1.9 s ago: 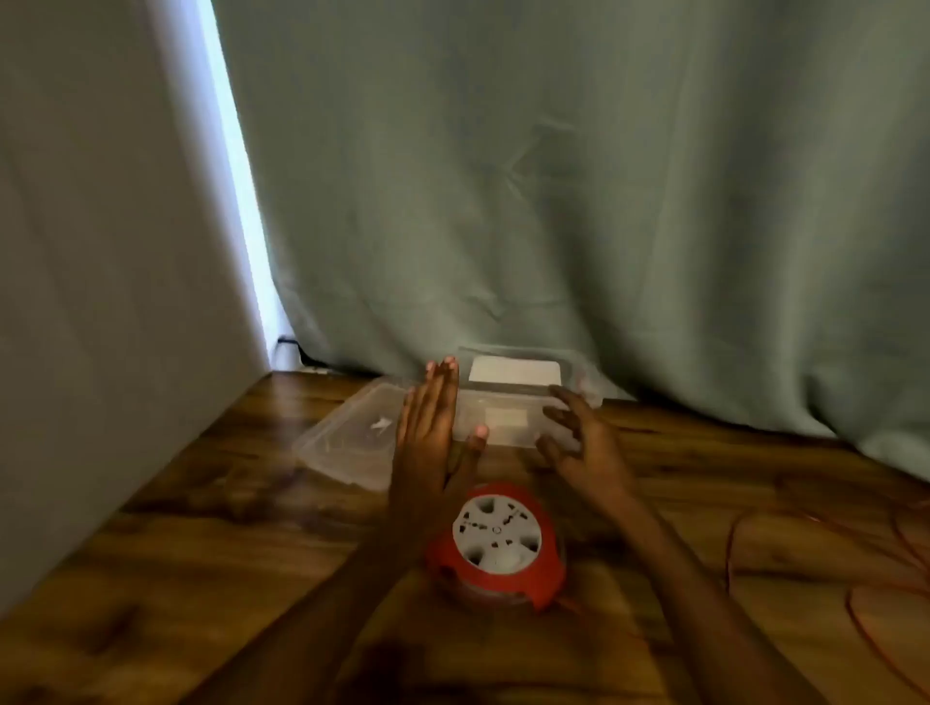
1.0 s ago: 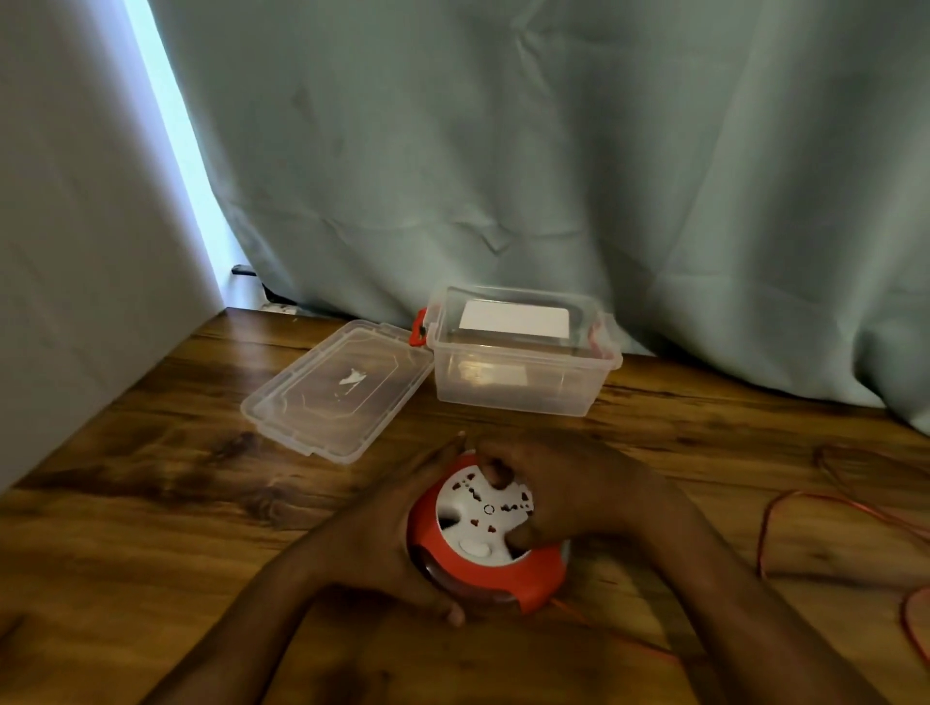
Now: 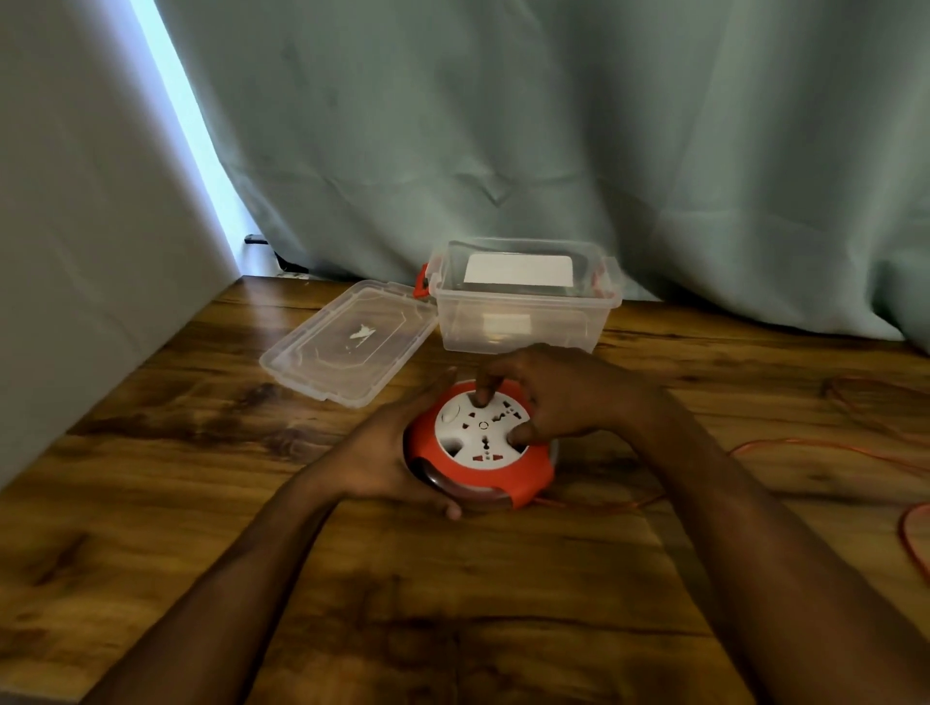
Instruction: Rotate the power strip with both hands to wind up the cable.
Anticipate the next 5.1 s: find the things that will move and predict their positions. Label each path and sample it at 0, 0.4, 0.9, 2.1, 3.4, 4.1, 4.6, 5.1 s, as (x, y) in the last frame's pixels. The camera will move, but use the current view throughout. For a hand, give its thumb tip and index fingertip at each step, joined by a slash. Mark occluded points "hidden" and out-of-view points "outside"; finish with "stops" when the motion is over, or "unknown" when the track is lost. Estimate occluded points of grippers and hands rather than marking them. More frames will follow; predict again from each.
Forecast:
round red and white power strip reel with orange cable: (482, 442) (478, 441) (495, 435) (519, 427) (519, 428) (509, 406) (517, 419) (514, 416)
left hand: (457, 516)/(468, 377) (460, 519)/(462, 379) (471, 507)/(470, 372) (517, 482)/(503, 337) (523, 478)/(506, 340) (520, 454)/(489, 332) (521, 466)/(498, 339) (519, 466)/(513, 344)
right hand: (503, 439)/(475, 394) (481, 457)/(507, 418) (470, 423)/(506, 418) (544, 428)/(521, 379) (541, 427)/(518, 382) (518, 411)/(519, 374) (498, 405)/(522, 388) (537, 409)/(491, 375)

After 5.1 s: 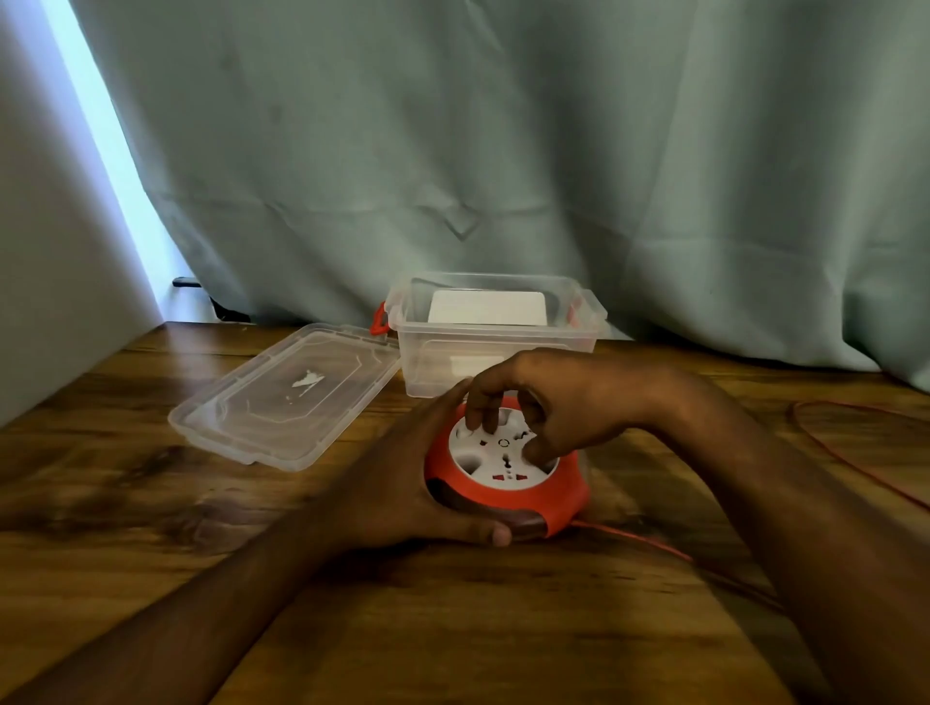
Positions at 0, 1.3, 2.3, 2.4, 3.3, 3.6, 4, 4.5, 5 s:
left hand: (511, 535)/(493, 378) (488, 537)/(471, 368) (481, 534)/(467, 362) (480, 535)/(469, 365) (485, 533)/(470, 362) (484, 536)/(470, 362) (487, 535)/(463, 353) (486, 532)/(462, 353) (482, 535)/(446, 346)
right hand: (525, 458)/(467, 419) (526, 443)/(487, 415) (490, 461)/(534, 429) (480, 458)/(530, 437) (525, 456)/(479, 404) (500, 463)/(523, 431) (479, 437)/(494, 429) (520, 458)/(468, 394) (483, 461)/(523, 430)

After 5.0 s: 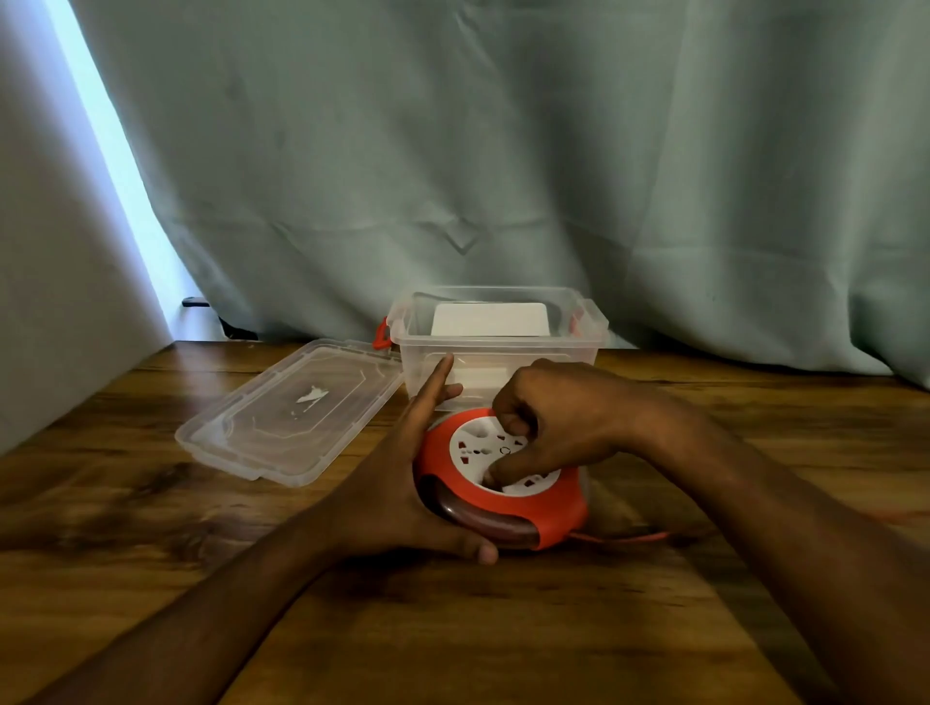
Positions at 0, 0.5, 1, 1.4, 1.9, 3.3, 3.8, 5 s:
left hand: (485, 549)/(446, 358) (487, 553)/(454, 361) (488, 552)/(459, 361) (488, 547)/(457, 361) (491, 561)/(468, 368) stops
right hand: (485, 472)/(525, 441) (534, 467)/(525, 439) (524, 472)/(507, 436) (504, 476)/(522, 438) (484, 473)/(526, 465) (513, 484)/(535, 442) (491, 461)/(518, 450) (517, 457)/(489, 427)

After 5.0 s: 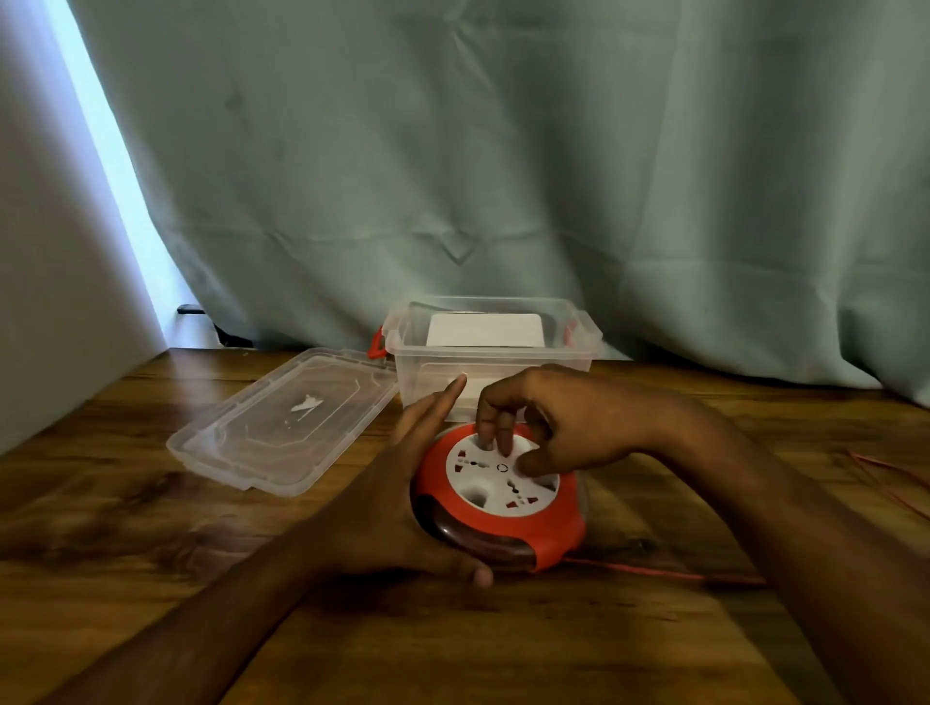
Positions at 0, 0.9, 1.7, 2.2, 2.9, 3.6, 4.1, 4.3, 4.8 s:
left hand: (486, 576)/(461, 376) (469, 571)/(464, 411) (473, 584)/(465, 410) (470, 574)/(461, 406) stops
right hand: (510, 468)/(482, 438) (513, 496)/(477, 438) (534, 482)/(469, 443) (518, 491)/(478, 441) (477, 470)/(490, 456) (524, 485)/(490, 424) (484, 493)/(524, 466) (470, 475)/(488, 471) (529, 480)/(468, 440)

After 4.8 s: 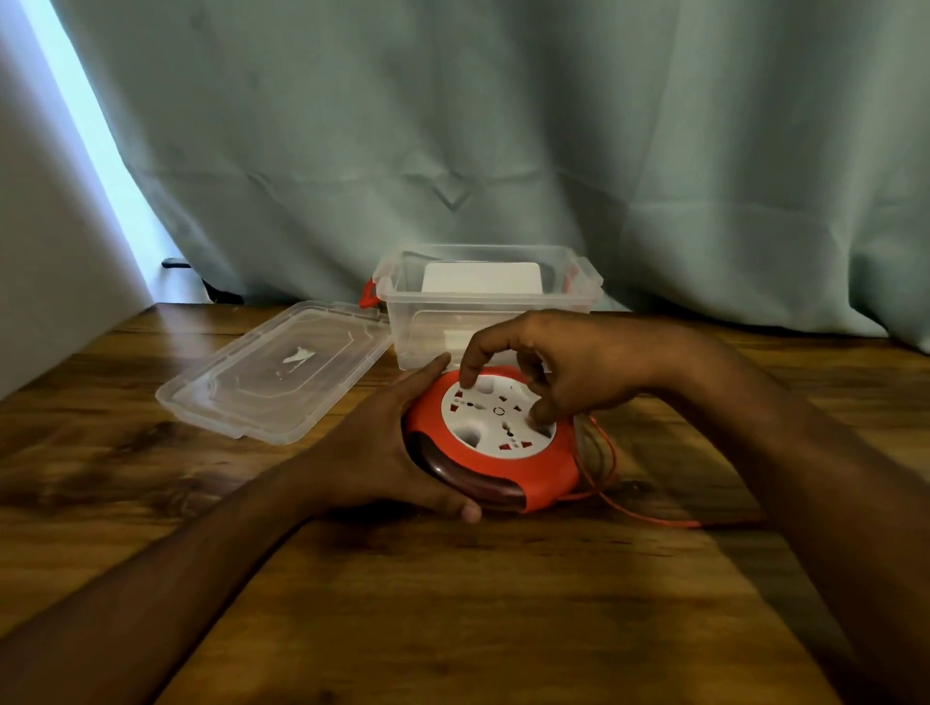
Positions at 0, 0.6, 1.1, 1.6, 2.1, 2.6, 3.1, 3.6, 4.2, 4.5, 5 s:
round red and white power strip reel with orange cable: (493, 436) (492, 435) (496, 441) (497, 435) (486, 421) (484, 420) (490, 434) (492, 439) (488, 436) (487, 439) (494, 455)
left hand: (468, 517)/(453, 352) (459, 512)/(446, 352) (463, 518)/(455, 353) (465, 516)/(454, 352) (472, 486)/(438, 340) (472, 488)/(438, 343) (461, 507)/(446, 352) (458, 511)/(452, 354) (464, 514)/(454, 355) (465, 515)/(458, 359) (448, 534)/(468, 373)
right hand: (525, 426)/(462, 386) (509, 445)/(489, 382) (493, 445)/(523, 405) (482, 420)/(516, 417) (555, 445)/(555, 430) (605, 493)/(574, 467) (546, 399)/(522, 381) (514, 441)/(497, 381) (448, 432)/(503, 413) (450, 407)/(500, 421) (532, 448)/(499, 366)

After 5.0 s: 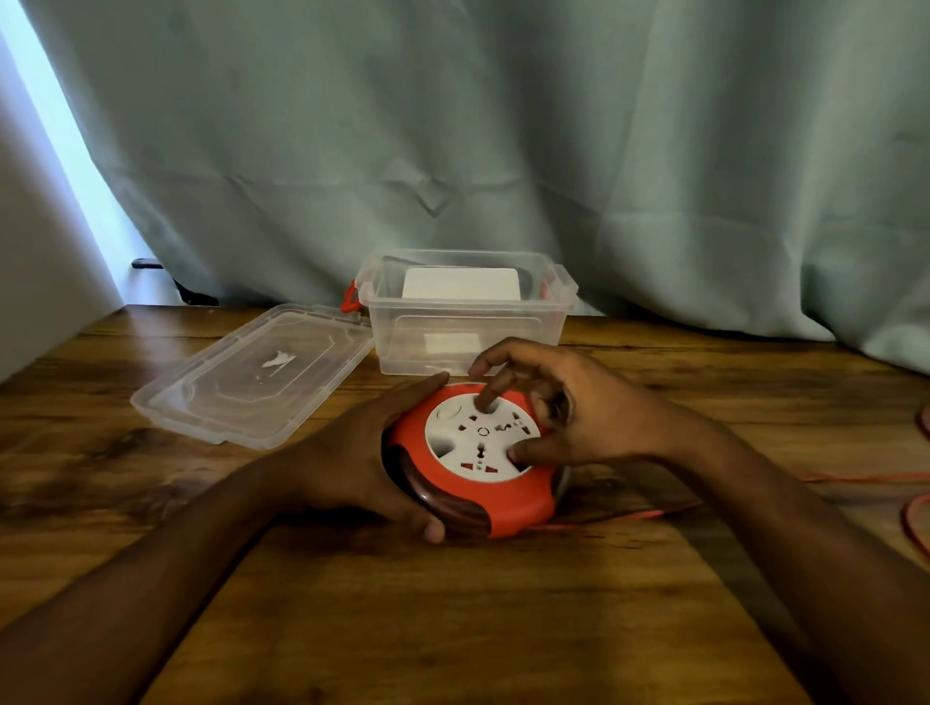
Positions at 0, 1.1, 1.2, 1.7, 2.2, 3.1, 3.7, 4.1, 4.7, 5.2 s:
left hand: (431, 534)/(449, 377) (453, 527)/(449, 365) (456, 526)/(452, 367) (463, 523)/(450, 362) (456, 522)/(457, 370) (454, 528)/(451, 368) (435, 517)/(455, 370) (439, 520)/(460, 376) (441, 523)/(458, 375) (443, 526)/(462, 376)
right hand: (511, 449)/(479, 370) (447, 432)/(507, 439) (447, 429)/(508, 440) (438, 417)/(493, 443) (462, 425)/(486, 427) (479, 462)/(510, 427) (504, 436)/(466, 396) (510, 452)/(468, 387) (479, 462)/(513, 426) (452, 444)/(504, 429)

